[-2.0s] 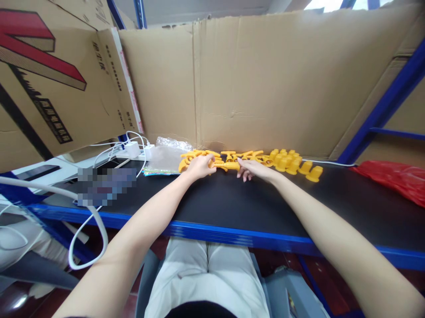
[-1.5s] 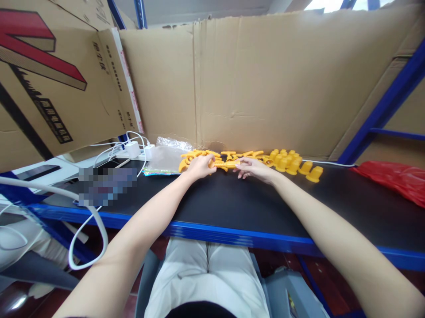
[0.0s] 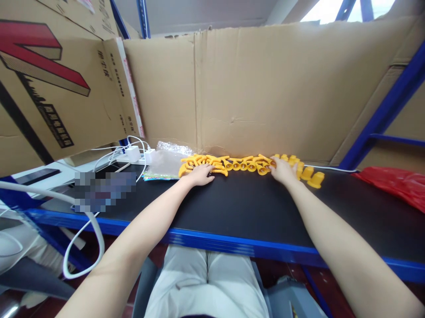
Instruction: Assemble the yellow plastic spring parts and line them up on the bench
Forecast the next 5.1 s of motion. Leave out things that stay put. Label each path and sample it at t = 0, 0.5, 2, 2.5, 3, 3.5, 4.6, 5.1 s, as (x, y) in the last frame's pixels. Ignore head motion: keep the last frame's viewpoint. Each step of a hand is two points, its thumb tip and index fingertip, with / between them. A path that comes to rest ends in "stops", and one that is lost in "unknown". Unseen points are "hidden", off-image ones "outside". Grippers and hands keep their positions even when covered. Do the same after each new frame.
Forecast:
yellow T-handle with metal spring: hidden hidden (211, 151) (206, 154) (218, 175) (221, 180) (219, 170) (219, 169)
yellow flared plastic sleeve: hidden hidden hidden (253, 177) (245, 173) (247, 175) (236, 170) (235, 169)
left hand: (214, 177)/(216, 168) (214, 177)/(216, 168) (210, 157)/(209, 157) (212, 152)/(210, 153) (215, 170)/(218, 170) (224, 180)/(218, 180) (215, 174)/(218, 169) (214, 174)/(216, 168)

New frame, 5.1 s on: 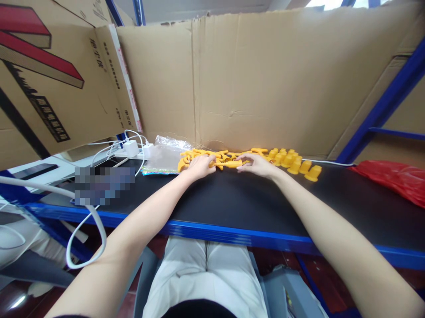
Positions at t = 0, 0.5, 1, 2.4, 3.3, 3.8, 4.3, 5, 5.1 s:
yellow T-handle with metal spring: (218, 163) (217, 164) (218, 162) (218, 164) (218, 162) (219, 161) (218, 161) (242, 136) (261, 133)
yellow flared plastic sleeve: (234, 163) (233, 163) (233, 163) (233, 164) (233, 162) (233, 162) (234, 162) (259, 142) (276, 140)
left hand: (213, 168)/(215, 163) (213, 168)/(214, 163) (215, 167)/(215, 162) (215, 168)/(216, 163) (217, 167)/(217, 160) (217, 167)/(218, 157) (216, 166)/(217, 158) (217, 166)/(218, 151) (216, 168)/(218, 155)
right hand: (237, 168)/(236, 160) (236, 166)/(236, 159) (239, 156)/(237, 168) (239, 164)/(237, 166) (238, 164)/(238, 161) (239, 162)/(240, 163) (239, 165)/(238, 161) (259, 148)/(264, 140) (274, 147)/(277, 138)

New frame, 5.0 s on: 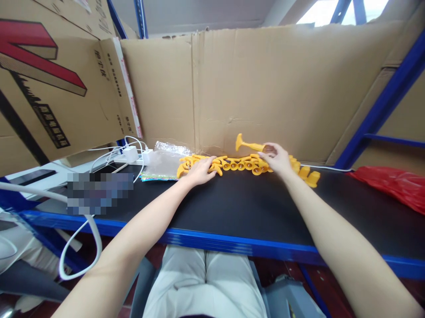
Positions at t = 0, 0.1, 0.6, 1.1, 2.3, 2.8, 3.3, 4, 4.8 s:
yellow T-handle with metal spring: (241, 142) (260, 139) (257, 156) (255, 156) hidden hidden hidden hidden hidden
yellow flared plastic sleeve: (258, 148) (274, 146) (269, 158) (267, 160) hidden hidden hidden hidden hidden
yellow T-handle with metal spring: hidden hidden hidden hidden (211, 154) (202, 157) (214, 171) stops
yellow flared plastic sleeve: hidden hidden hidden hidden (281, 174) (254, 177) (245, 174) (242, 170) (236, 168)
left hand: (216, 171)/(217, 157) (215, 174)/(217, 161) (214, 176)/(217, 166) (214, 178)/(218, 172) (209, 161)/(209, 148) (207, 157)/(207, 150) (210, 173)/(212, 167) stops
right hand: (258, 153)/(262, 146) (272, 153)/(276, 144) (273, 164)/(266, 157) (269, 170)/(264, 156) (280, 170)/(281, 168) (252, 171)/(255, 169) (240, 179)/(246, 176) (244, 176)/(240, 170) (237, 174)/(232, 165)

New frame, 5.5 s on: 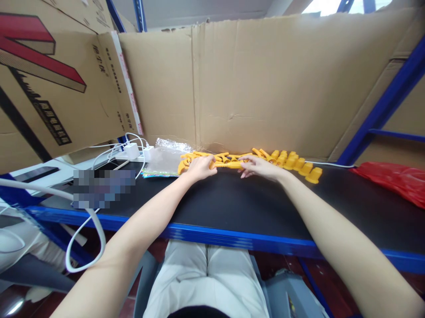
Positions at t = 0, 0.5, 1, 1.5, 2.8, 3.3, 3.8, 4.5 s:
yellow T-handle with metal spring: (217, 164) (217, 165) (218, 164) (217, 164) (217, 163) (217, 163) (217, 163) (249, 136)
yellow flared plastic sleeve: (234, 164) (234, 166) (234, 164) (235, 164) (234, 163) (233, 164) (233, 164) (264, 143)
left hand: (214, 169)/(214, 163) (215, 169)/(215, 163) (214, 169)/(215, 162) (215, 168)/(216, 162) (215, 168)/(215, 162) (215, 168)/(215, 162) (216, 167)/(215, 163) (215, 168)/(216, 153)
right hand: (239, 164)/(238, 162) (239, 159)/(241, 171) (238, 167)/(238, 163) (240, 158)/(238, 170) (240, 160)/(236, 166) (240, 166)/(236, 161) (239, 164)/(237, 165) (263, 148)/(269, 140)

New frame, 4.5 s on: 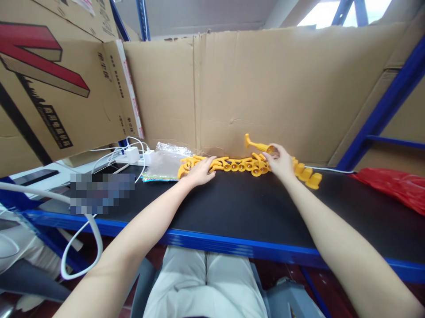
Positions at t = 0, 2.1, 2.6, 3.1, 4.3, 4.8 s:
yellow flared plastic sleeve: (314, 180) (263, 180) (253, 178) (251, 178) (249, 176) (248, 175)
left hand: (215, 172)/(216, 157) (206, 173)/(207, 174) (204, 166)/(205, 168) (215, 176)/(215, 173) (210, 161)/(211, 151) (206, 155)/(204, 151)
right hand: (263, 153)/(268, 145) (259, 183)/(263, 179) (252, 183)/(255, 180) (249, 182)/(252, 178) stops

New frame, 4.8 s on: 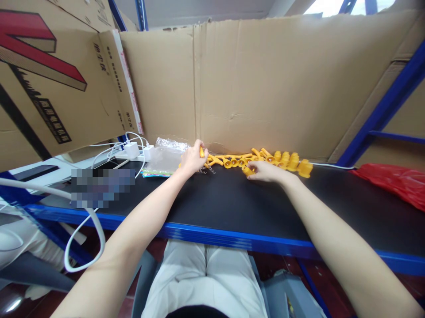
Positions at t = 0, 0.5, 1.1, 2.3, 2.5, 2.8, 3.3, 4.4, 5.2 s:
yellow T-handle with metal spring: (202, 152) (202, 152) (202, 152) (217, 163) stops
yellow flared plastic sleeve: (248, 170) (240, 170) (235, 169) (235, 166) (235, 166) (235, 165) stops
left hand: (206, 151)/(204, 147) (207, 149)/(206, 146) (208, 149)/(206, 149) (215, 168)/(216, 160) (216, 168)/(217, 160) (215, 169)/(216, 162) stops
right hand: (249, 178)/(250, 174) (240, 176)/(236, 170) (234, 176)/(230, 169) (237, 171)/(233, 165) (237, 170)/(231, 163) (237, 170)/(230, 158) (239, 160)/(237, 164) (237, 168)/(235, 158) (236, 162)/(236, 168)

